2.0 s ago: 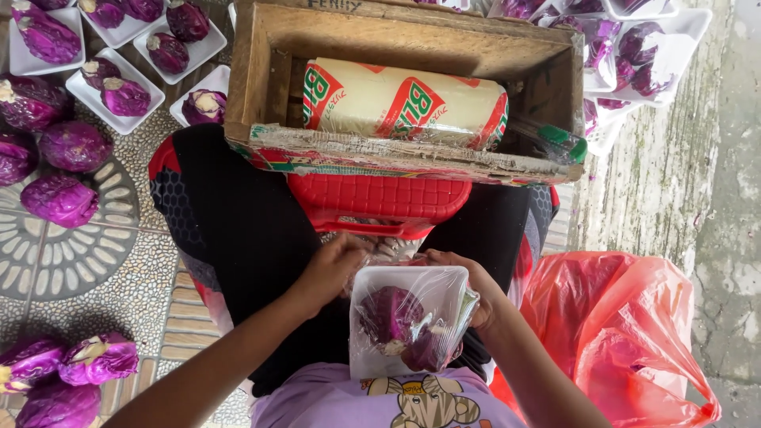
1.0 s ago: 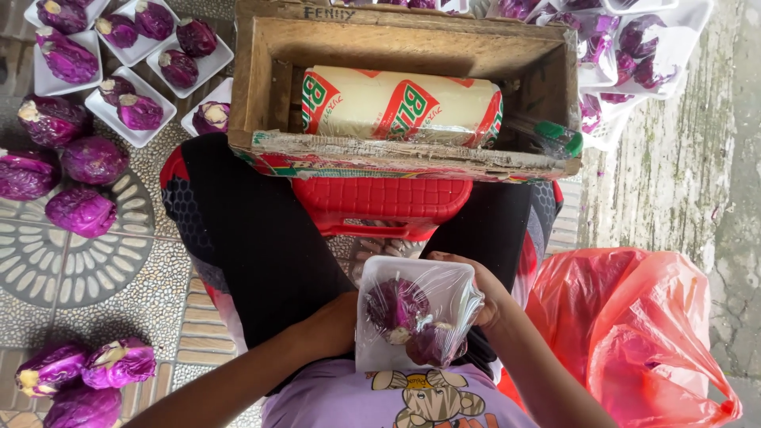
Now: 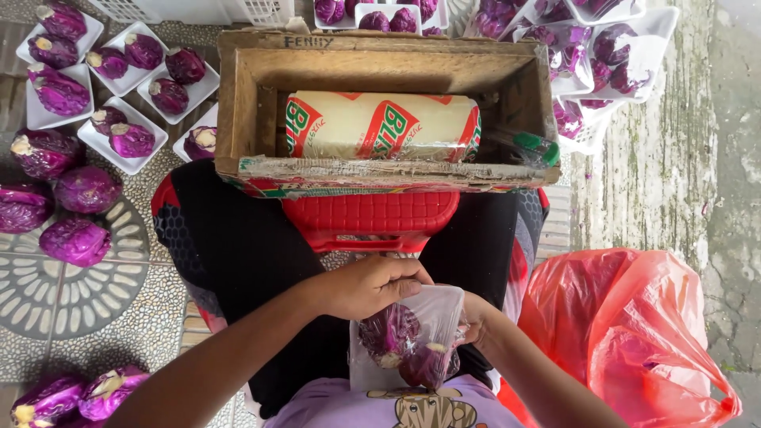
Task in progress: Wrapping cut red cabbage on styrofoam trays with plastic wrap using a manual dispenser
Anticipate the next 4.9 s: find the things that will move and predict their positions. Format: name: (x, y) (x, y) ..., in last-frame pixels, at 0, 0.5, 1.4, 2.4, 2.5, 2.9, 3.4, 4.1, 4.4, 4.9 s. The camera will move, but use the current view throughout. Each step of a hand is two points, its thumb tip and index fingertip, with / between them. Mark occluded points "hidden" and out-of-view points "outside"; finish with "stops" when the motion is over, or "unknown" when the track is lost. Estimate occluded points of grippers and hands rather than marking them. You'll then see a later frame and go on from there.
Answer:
white foam tray with two red cabbages in plastic wrap: (404, 338) (406, 338) (405, 340) (390, 288) (395, 272) (407, 299) (385, 323) (376, 333) (383, 332) (383, 335)
left hand: (421, 282)/(429, 287) (420, 282)/(432, 288) (415, 288)/(426, 292) (332, 243)/(348, 239) (328, 249)/(344, 242) (366, 274)/(382, 280) (392, 288)/(388, 292) (361, 251)/(358, 263) (365, 246)/(356, 269) (366, 252)/(360, 272)
right hand: (431, 280)/(427, 281) (431, 301)/(422, 293) (418, 321)/(430, 314) (491, 296)/(447, 277) (472, 291)/(448, 269) (438, 237)/(421, 262) (377, 259)/(372, 269) (356, 269)/(355, 276) (387, 252)/(375, 265) (377, 305)/(355, 300)

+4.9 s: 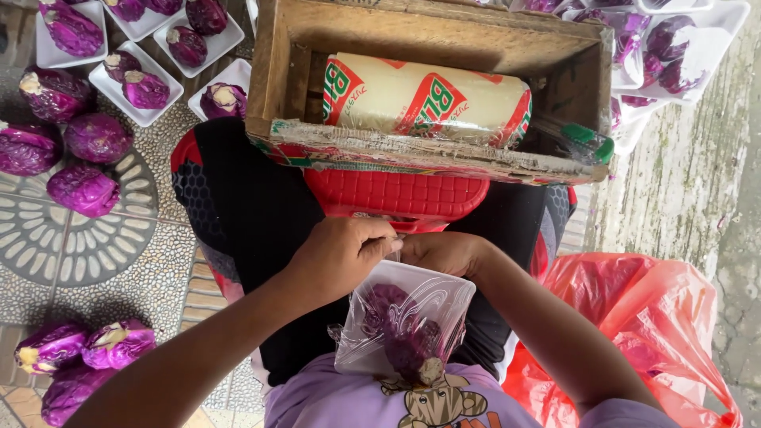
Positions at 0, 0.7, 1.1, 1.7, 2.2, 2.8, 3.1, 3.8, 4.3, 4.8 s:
white foam tray with two red cabbages in plastic wrap: (402, 322) (400, 321) (414, 324) (415, 325) (414, 324) (416, 326) (416, 328) (415, 332) (421, 331) (414, 328)
left hand: (396, 236)/(387, 256) (391, 240)/(379, 258) (394, 244)/(391, 256) (400, 245)/(397, 255) (398, 245)/(395, 256) (386, 252)/(386, 265) (395, 251)/(395, 259) (421, 270)/(418, 275) (424, 250)/(417, 267) (416, 249)/(407, 265)
right hand: (396, 290)/(374, 283) (408, 262)/(402, 260) (440, 258)/(425, 267) (405, 266)/(400, 272) (419, 265)/(393, 257) (429, 251)/(422, 259) (464, 278)/(438, 278) (452, 285)/(441, 291) (473, 251)/(428, 256) (428, 271)/(427, 271)

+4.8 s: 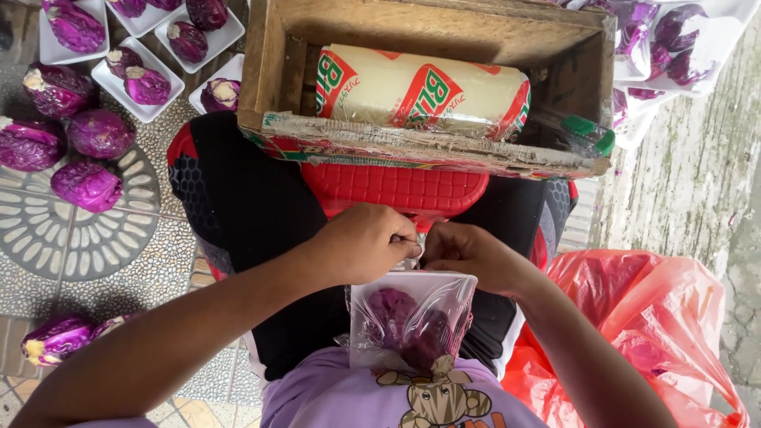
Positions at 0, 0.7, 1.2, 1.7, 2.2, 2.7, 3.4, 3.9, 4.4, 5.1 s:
white foam tray with two red cabbages in plastic wrap: (409, 322) (407, 316) (437, 342) (438, 335) (415, 338) (405, 322) (403, 324) (407, 318) (408, 316) (400, 316)
left hand: (410, 242)/(402, 259) (408, 243)/(405, 255) (431, 270)/(429, 282) (459, 290)/(456, 300) (438, 317)/(435, 318) (416, 285)/(420, 292) (408, 300)/(417, 277) (412, 291)/(420, 285) (407, 272)/(418, 277) (370, 254)/(377, 254)
right hand: (424, 266)/(424, 266) (441, 254)/(431, 256) (470, 281)/(455, 285) (504, 333)/(451, 294) (494, 265)/(414, 266) (447, 251)/(443, 254) (416, 264)/(416, 266) (451, 261)/(444, 264) (469, 270)/(460, 274) (461, 279)/(459, 280)

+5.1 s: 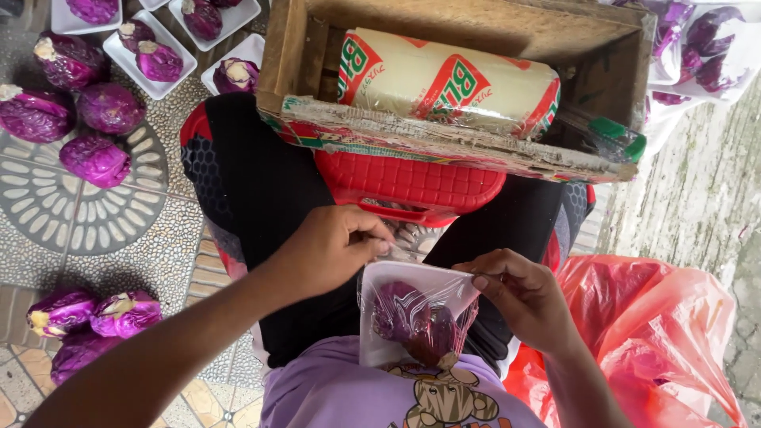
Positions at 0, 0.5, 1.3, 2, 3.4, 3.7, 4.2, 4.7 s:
white foam tray with two red cabbages in plastic wrap: (415, 315) (420, 324) (406, 294) (414, 298) (417, 319) (417, 318) (416, 320) (417, 327)
left hand: (388, 250)/(394, 250) (368, 323)/(377, 314) (378, 230)/(396, 244) (374, 241)/(387, 230) (433, 251)/(427, 250) (412, 276)/(407, 267) (407, 243)/(403, 244) (398, 255)/(389, 260)
right hand: (478, 280)/(476, 282) (480, 282)/(469, 281) (483, 247)/(462, 225) (500, 243)/(441, 257) (466, 248)/(463, 259) (469, 249)/(466, 260) (478, 275)/(459, 273) (457, 256)/(457, 266)

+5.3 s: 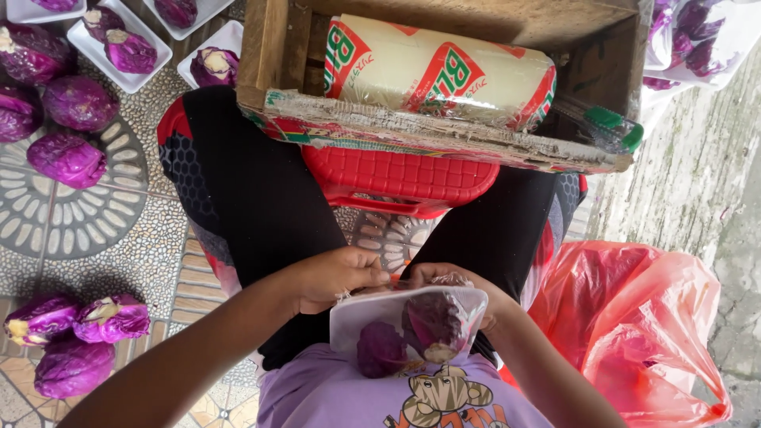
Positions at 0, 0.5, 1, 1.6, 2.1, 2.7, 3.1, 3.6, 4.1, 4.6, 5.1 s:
white foam tray with two red cabbages in plastic wrap: (405, 328) (403, 323) (407, 334) (406, 333) (406, 321) (401, 318) (403, 318) (402, 304) (402, 248) (430, 283) (430, 254)
left hand: (391, 278)/(378, 286) (390, 279)/(376, 285) (396, 293)/(387, 301) (394, 293)/(400, 294) (393, 284)/(402, 287) (359, 275)/(352, 282) (378, 274)/(364, 276) (343, 255)/(346, 287) (314, 234)/(365, 243) (387, 251)/(391, 220) (379, 267)/(373, 243)
right hand: (418, 289)/(414, 300) (448, 271)/(453, 281) (431, 295)/(448, 294) (445, 292)/(434, 293) (475, 267)/(439, 284) (473, 262)/(427, 277) (471, 260)/(426, 278) (476, 249)/(437, 264) (518, 241)/(451, 206) (462, 197)/(427, 220) (523, 243)/(462, 226)

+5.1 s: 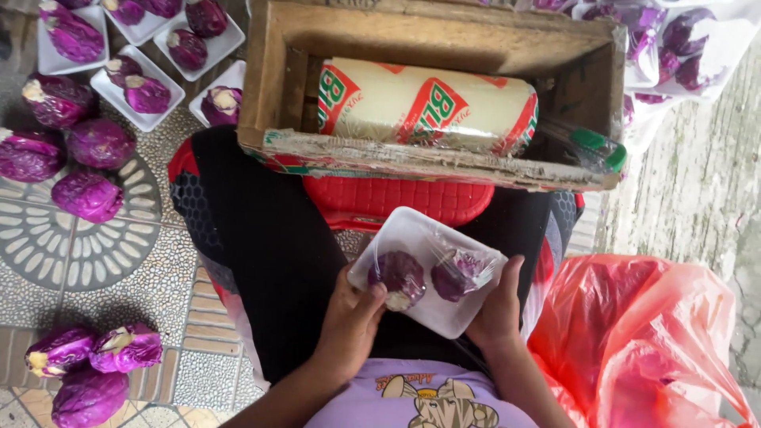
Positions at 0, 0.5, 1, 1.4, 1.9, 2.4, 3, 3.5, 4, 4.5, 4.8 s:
white foam tray with two red cabbages in plastic wrap: (427, 272) (415, 309) (412, 323) (415, 327) (419, 339) (411, 341) (410, 344) (415, 351) (415, 352) (418, 347) (417, 326)
left hand: (375, 287)/(371, 264) (422, 276)/(413, 272) (422, 290)/(408, 299) (442, 264)/(432, 264) (446, 255)/(438, 249) (400, 286)/(401, 289) (400, 266)/(394, 267) (397, 271)/(388, 278) (400, 304)/(391, 310) (401, 299)/(405, 304) (408, 291)/(413, 294)
right hand: (518, 259)/(460, 243) (498, 250)/(435, 258) (487, 264)/(424, 279) (486, 267)/(430, 290) (451, 289)/(456, 292) (459, 269)/(460, 285) (465, 305)/(452, 296) (458, 279)/(467, 290) (448, 307)/(463, 309) (455, 315)/(447, 310) (502, 294)/(451, 308)

